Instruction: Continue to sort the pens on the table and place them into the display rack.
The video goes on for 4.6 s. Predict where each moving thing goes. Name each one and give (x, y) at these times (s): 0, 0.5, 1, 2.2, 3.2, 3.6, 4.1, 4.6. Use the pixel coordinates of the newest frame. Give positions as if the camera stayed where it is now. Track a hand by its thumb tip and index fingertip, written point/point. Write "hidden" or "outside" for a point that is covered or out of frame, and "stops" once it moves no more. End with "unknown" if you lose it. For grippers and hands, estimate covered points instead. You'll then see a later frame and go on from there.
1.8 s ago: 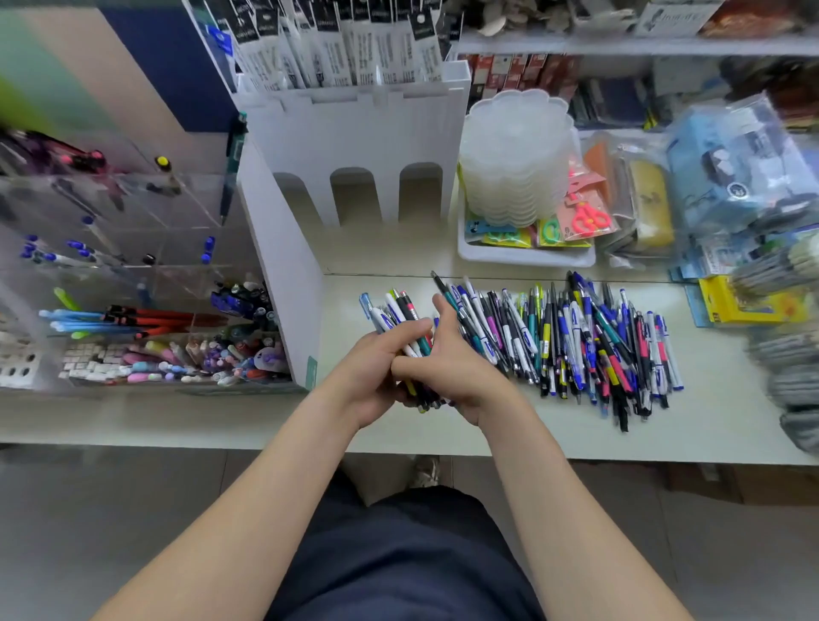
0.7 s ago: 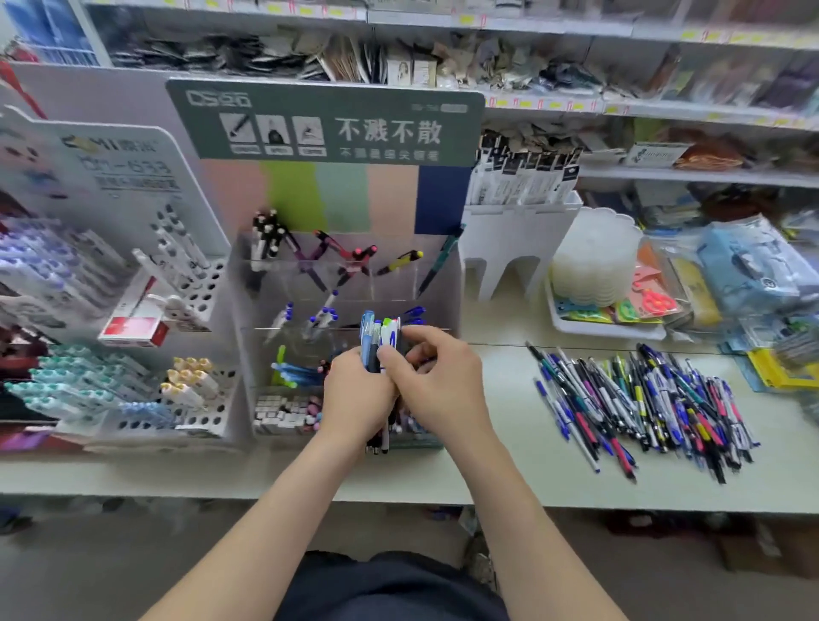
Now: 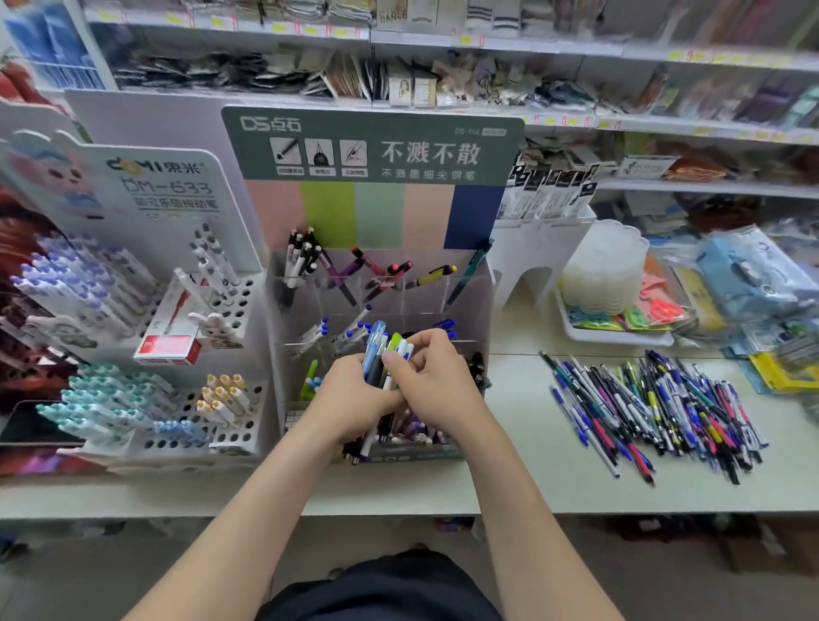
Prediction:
bunch of assorted pens: (376, 384) (406, 368) (365, 361) (264, 364) (279, 340) (299, 329) (376, 318) (405, 318)
pair of white pens with blue clips: hidden (433, 353) (405, 332) hidden hidden hidden hidden hidden
pair of teal and black pens: hidden hidden hidden hidden hidden (336, 325) (484, 275) (470, 269)
red and black pen: hidden hidden (381, 341) (278, 338) (290, 323) hidden hidden hidden
left hand: (406, 395)/(396, 390) (442, 351)/(448, 357) (405, 354)/(397, 342) (288, 355)/(281, 331) (302, 334)/(313, 317) (315, 328)/(321, 322) (392, 315)/(398, 297) (423, 314)/(424, 298)
right hand: (388, 349)/(405, 346) (438, 306)/(447, 308) (399, 317)/(394, 320) (305, 303)/(306, 307) (312, 334)/(302, 317) (349, 331)/(341, 318) (484, 290)/(485, 270) (495, 251)/(479, 247)

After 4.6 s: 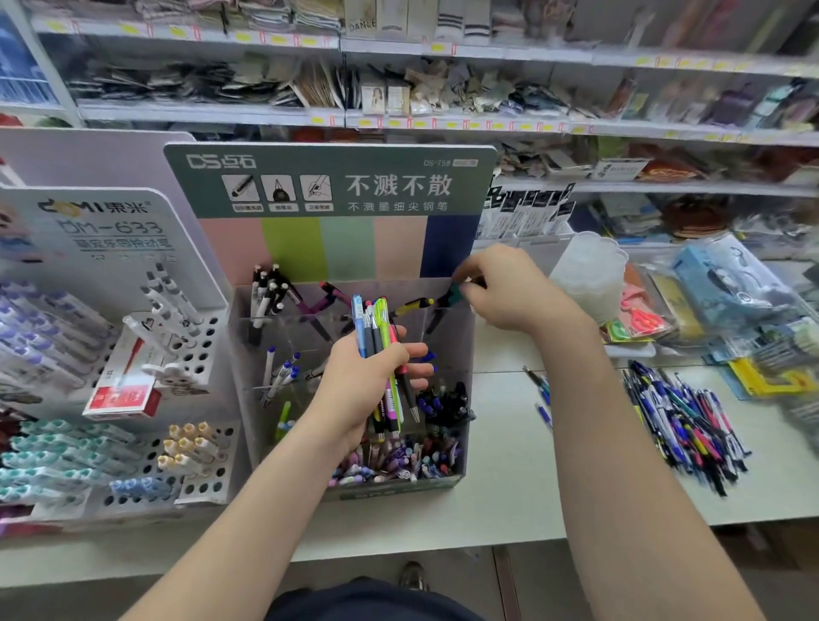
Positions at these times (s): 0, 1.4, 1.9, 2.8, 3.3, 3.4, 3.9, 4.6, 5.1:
bunch of assorted pens: (381, 359) (294, 382) (296, 382) (262, 397) (229, 414) (228, 415) (245, 416) (270, 424) (330, 388)
red and black pen: hidden (394, 250) (381, 271) (361, 305) (361, 305) (361, 305) (361, 305) (361, 305) hidden
white pens with blue clips: hidden (297, 350) (313, 345) (272, 353) (319, 347) (323, 367) (307, 371) hidden hidden
teal and black pens: hidden hidden hidden hidden hidden hidden (262, 427) (322, 387) (450, 313)
lime green pen: hidden hidden hidden hidden hidden hidden (238, 414) (270, 423) (334, 380)
light blue pen: hidden hidden hidden hidden hidden hidden hidden (259, 402) (321, 372)
left hand: (400, 353)/(401, 335) (311, 371)/(314, 347) (311, 364)/(321, 347) (276, 368)/(289, 350) (253, 388)/(251, 373) (253, 391)/(250, 373) (262, 386)/(270, 375) (294, 397)/(308, 373) (342, 334)/(356, 351)
right hand: (473, 282)/(457, 276) (382, 267)/(397, 234) (339, 306)/(346, 307) (291, 394)/(291, 391) (363, 356)/(347, 360) (361, 361)/(355, 380) (319, 371)/(326, 335) (341, 342)/(319, 358) (443, 321)/(457, 301)

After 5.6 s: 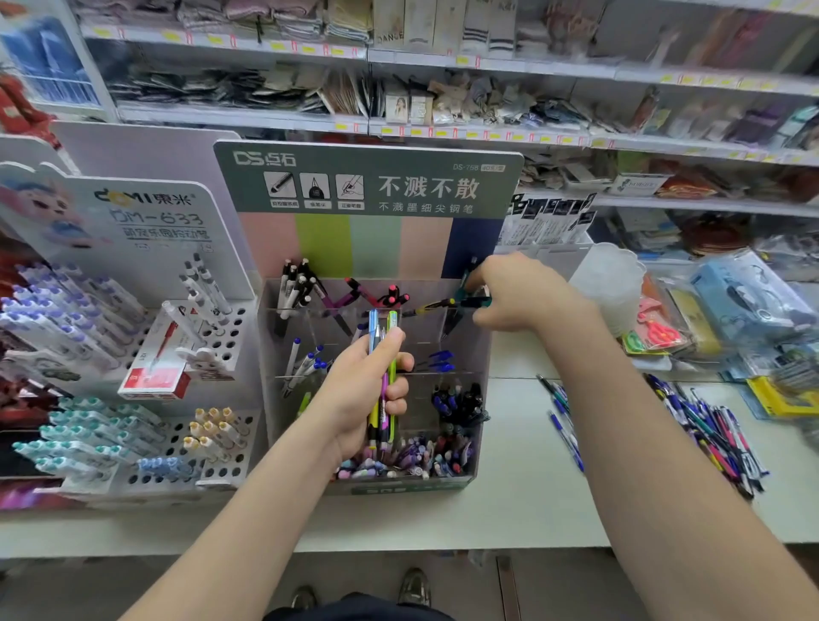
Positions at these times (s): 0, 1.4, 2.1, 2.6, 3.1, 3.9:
bunch of assorted pens: (383, 378) (376, 376) (294, 386) (223, 421) (236, 418) (279, 430)
lime green pen: (392, 365) (388, 360) (378, 365) (303, 415) (305, 425) (305, 425)
light blue pen: (374, 359) (366, 359) (278, 370) (211, 412) (234, 384) (342, 420)
purple and black pen: hidden (383, 398) (305, 412) (237, 422) hidden hidden
yellow and black pen: hidden (374, 401) (287, 425) (223, 442) (234, 441) (279, 437)
left hand: (399, 332)/(405, 341) (381, 357)/(393, 348) (305, 371)/(318, 359) (222, 384)/(234, 387) (244, 378)/(258, 369) (276, 422)/(306, 401)
right hand: (483, 315)/(476, 295) (442, 301)/(439, 288) (383, 330)/(362, 327) (300, 418)/(292, 406) (299, 379)/(290, 390) (351, 425)/(350, 416)

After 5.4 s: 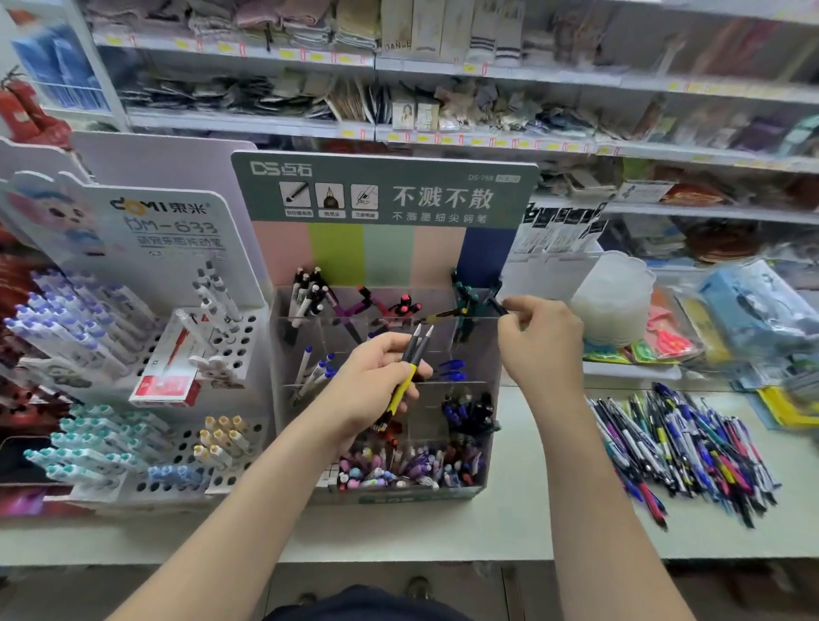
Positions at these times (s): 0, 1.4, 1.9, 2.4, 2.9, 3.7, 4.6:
purple and black pen: hidden (365, 284) (353, 291) (354, 303) (354, 303) (354, 303) hidden
yellow and black pen: (402, 384) (304, 360) (303, 353) (354, 341) (458, 302) (447, 313) hidden
left hand: (400, 371)/(419, 347) (296, 354)/(310, 335) (296, 357)/(297, 339) (353, 337)/(358, 327) (393, 355)/(397, 331) (477, 439)/(490, 438) (586, 463)/(582, 448)
right hand: (518, 316)/(504, 299) (372, 285)/(351, 261) (345, 301)/(331, 271) (360, 362)/(357, 349) (481, 303)/(477, 296) (509, 430)/(487, 421) (660, 507)/(664, 508)

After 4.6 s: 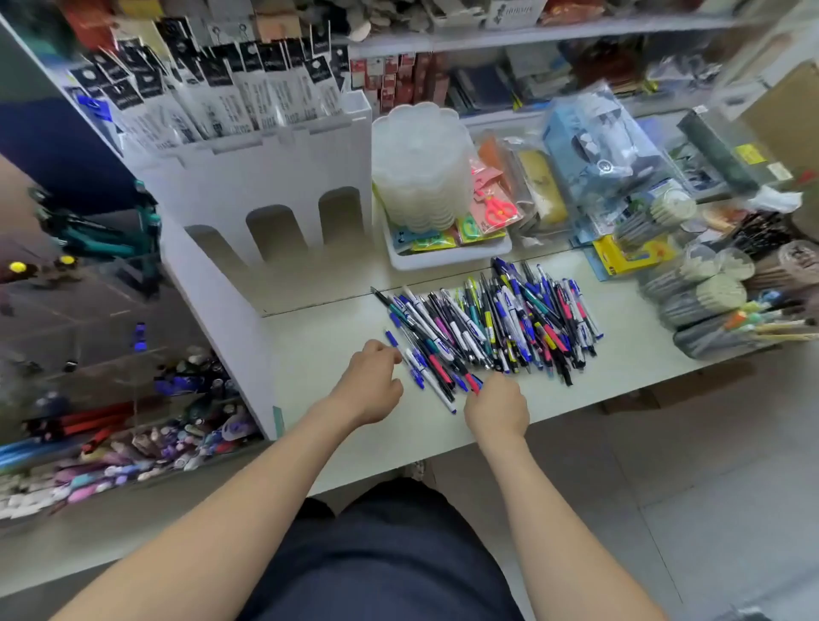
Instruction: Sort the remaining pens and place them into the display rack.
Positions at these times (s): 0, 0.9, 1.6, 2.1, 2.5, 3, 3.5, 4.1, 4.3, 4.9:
bunch of blue, white and red pens: (430, 365) (414, 361) (399, 358) (393, 347) (377, 345) (376, 359) (372, 356) (377, 356) (376, 358) (362, 352)
teal pen with black tip: (394, 311) (394, 311) (394, 311) (394, 311) (394, 311) (378, 280) (375, 303) (381, 336) hidden hidden
left hand: (391, 379)/(395, 359) (381, 369)/(384, 325) (391, 376)/(372, 342) (374, 361)/(364, 335) (363, 342)/(353, 328) (358, 358)/(338, 333) (359, 363)/(346, 338) (359, 365)/(348, 338) (362, 366)/(352, 340) (328, 363)/(319, 343)
right hand: (480, 395)/(485, 394) (441, 396)/(437, 380) (415, 419)/(410, 372) (404, 390)/(410, 343) (393, 385)/(394, 351) (385, 311)/(371, 290) (380, 316)/(381, 309) (405, 352)/(400, 343) (394, 353)/(402, 348) (376, 385)/(380, 375)

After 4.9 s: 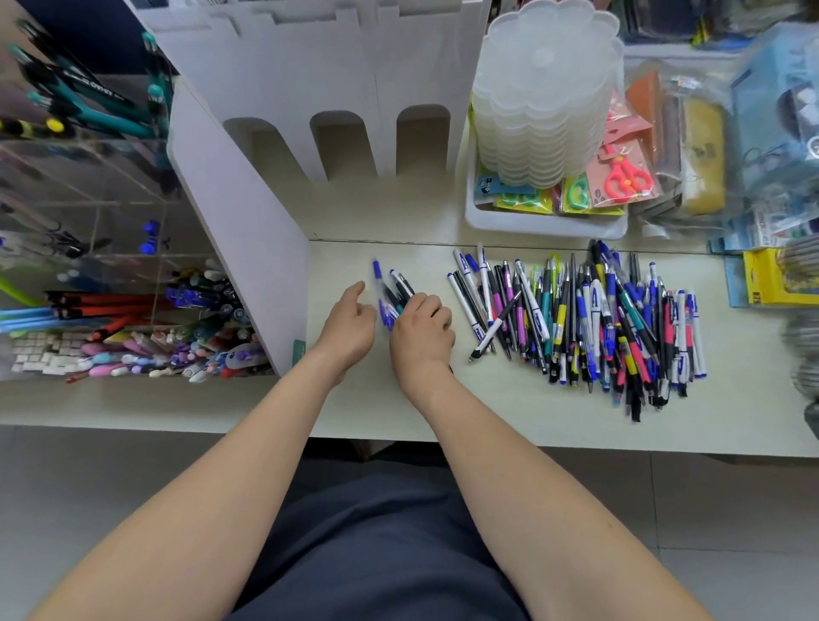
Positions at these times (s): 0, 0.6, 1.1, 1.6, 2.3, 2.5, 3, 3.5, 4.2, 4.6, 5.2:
bunch of blue, white and red pens: (404, 307) (434, 317) (467, 304) (431, 290) (438, 302) (415, 301) (392, 315) (249, 297) (5, 396) outside (12, 320)
teal pen with black tip: hidden hidden hidden hidden hidden (434, 287) (370, 255) (261, 261) (50, 376) (66, 293) (131, 100)
blue-capped ballpoint pen: (383, 292) (383, 292) (408, 308) (425, 278) hidden hidden hidden hidden hidden hidden hidden
left hand: (363, 310)/(362, 285) (390, 312)/(367, 303) (407, 322)/(407, 307) (387, 306)/(409, 297) (392, 258)/(389, 242) (461, 316)/(445, 306) (414, 271)/(424, 286) (279, 261)/(290, 271) (41, 404)/(87, 375) (12, 342)/(57, 325) (1, 281)/(80, 267)
right hand: (409, 347)/(418, 337) (422, 332)/(439, 325) (445, 305)/(451, 309) (411, 294)/(416, 289) (423, 318)/(432, 322) (404, 331)/(447, 263) (442, 297)/(405, 277) (339, 326)/(312, 316) (21, 344)/(15, 326) (44, 265)/(25, 230) (90, 108)/(74, 27)

